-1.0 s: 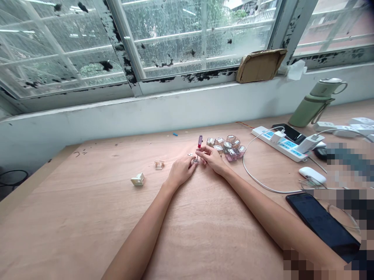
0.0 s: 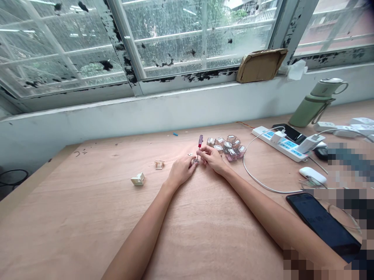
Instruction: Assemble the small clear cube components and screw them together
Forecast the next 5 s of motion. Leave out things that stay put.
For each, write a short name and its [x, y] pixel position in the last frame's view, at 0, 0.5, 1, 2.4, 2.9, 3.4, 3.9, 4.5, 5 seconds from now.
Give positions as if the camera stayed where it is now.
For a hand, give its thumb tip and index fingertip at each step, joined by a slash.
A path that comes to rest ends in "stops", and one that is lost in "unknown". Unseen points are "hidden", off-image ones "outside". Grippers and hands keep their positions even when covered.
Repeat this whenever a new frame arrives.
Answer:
small red-purple screwdriver: [200, 145] [199, 144] [199, 144] [199, 144] [199, 144] [199, 144] [207, 154] stops
left hand: [196, 163]/[198, 161] [197, 163]/[198, 159] [196, 163]/[198, 159] [196, 163]/[198, 159] [196, 163]/[198, 159] [196, 163]/[198, 159] [196, 163]/[197, 161] [196, 163]/[197, 159] [195, 163]/[194, 154]
right hand: [197, 152]/[200, 153] [197, 151]/[197, 154] [197, 151]/[197, 153] [197, 152]/[198, 154] [197, 152]/[197, 154] [199, 152]/[198, 148] [211, 140]/[201, 149] [200, 151]/[200, 145] [204, 153]/[198, 152]

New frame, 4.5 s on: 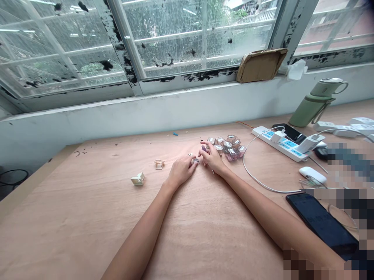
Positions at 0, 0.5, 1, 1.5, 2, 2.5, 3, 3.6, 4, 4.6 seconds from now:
small red-purple screwdriver: [206, 152] [207, 155] [200, 155] [197, 156] [196, 156] hidden hidden [201, 159] stops
clear cube inner frame with gold trim: [159, 165] [159, 165] hidden hidden hidden hidden hidden [183, 154] [185, 157] [186, 157]
left hand: [196, 163]/[197, 159] [195, 162]/[194, 154] [176, 155]/[170, 147] [173, 157]/[171, 151] [175, 160]/[178, 150] [182, 156]/[183, 153] [182, 157]/[185, 156] [188, 155]/[186, 151] [187, 156]/[187, 157] [190, 155]/[190, 157]
right hand: [200, 151]/[200, 145] [204, 152]/[198, 152] [192, 153]/[195, 148] [188, 164]/[193, 159] [188, 164]/[193, 160] [190, 166]/[192, 160] [191, 166]/[194, 162] [191, 161]/[194, 159] [192, 161]/[192, 156] [192, 162]/[190, 157]

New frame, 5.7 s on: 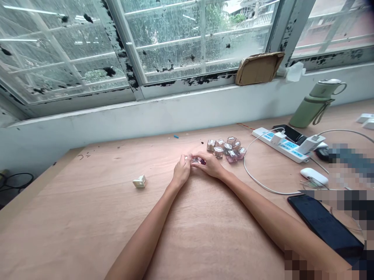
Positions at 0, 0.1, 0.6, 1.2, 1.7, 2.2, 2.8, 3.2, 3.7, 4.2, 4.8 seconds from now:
right hand: [192, 165]/[189, 158] [192, 165]/[189, 158] [192, 164]/[191, 160] [193, 164]/[189, 158] [192, 165]/[191, 163] [190, 164]/[189, 161] [191, 163]/[189, 158] [192, 163]/[190, 160] [190, 164]/[189, 160] [193, 161]/[199, 167] [193, 160]/[198, 167]

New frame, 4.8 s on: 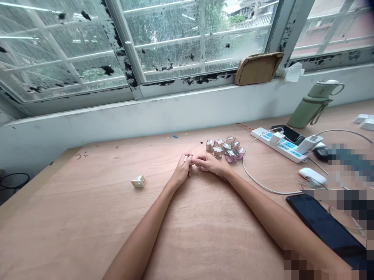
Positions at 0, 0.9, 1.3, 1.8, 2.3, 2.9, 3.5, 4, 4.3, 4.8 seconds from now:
clear cube outer shell: [230, 141] [230, 141] [231, 142] [236, 141] [235, 142] [237, 124] [190, 155] [188, 158] stops
left hand: [192, 156]/[192, 157] [192, 156]/[191, 156] [192, 156]/[192, 156] [192, 156]/[192, 156] [192, 156]/[192, 157] [191, 156]/[192, 156] [182, 152]/[181, 154] [183, 152]/[184, 155] [183, 152]/[184, 155] [182, 150]/[186, 155]
right hand: [192, 160]/[197, 167] [206, 145]/[206, 150] [238, 140]/[229, 137] [240, 136]/[239, 138] [236, 140]/[238, 139] [233, 126]/[235, 120] [193, 155]/[194, 153] [193, 158]/[193, 153] [191, 160]/[189, 156] [189, 159]/[192, 162]

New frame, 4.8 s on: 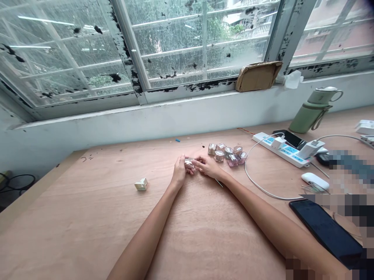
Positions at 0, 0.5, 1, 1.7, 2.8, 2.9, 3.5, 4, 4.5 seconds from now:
small red-purple screwdriver: [215, 179] [216, 180] [216, 180] [207, 163] hidden hidden hidden hidden hidden
clear cube inner frame with gold trim: [189, 163] [190, 164] [192, 164] [195, 160] [204, 153] stops
clear cube outer shell: [189, 163] [190, 164] [192, 164] [195, 160] [204, 153] stops
pale yellow-green cube: [141, 185] [141, 185] [141, 185] [141, 185] [141, 185] [141, 185] [141, 185] [148, 183] [185, 162]
left hand: [185, 153]/[189, 159] [187, 153]/[192, 160] [189, 154]/[192, 161] [193, 156]/[195, 158] [198, 163]/[199, 160] [198, 164]/[199, 160] [170, 169]/[166, 159] [151, 188]/[154, 181] [188, 163]/[187, 164]
right hand: [192, 162]/[194, 165] [192, 161]/[195, 166] [193, 162]/[195, 165] [196, 157]/[198, 156] [204, 156]/[204, 151] [204, 157]/[204, 150] [206, 156]/[204, 149] [206, 156]/[204, 151] [203, 156]/[202, 147]

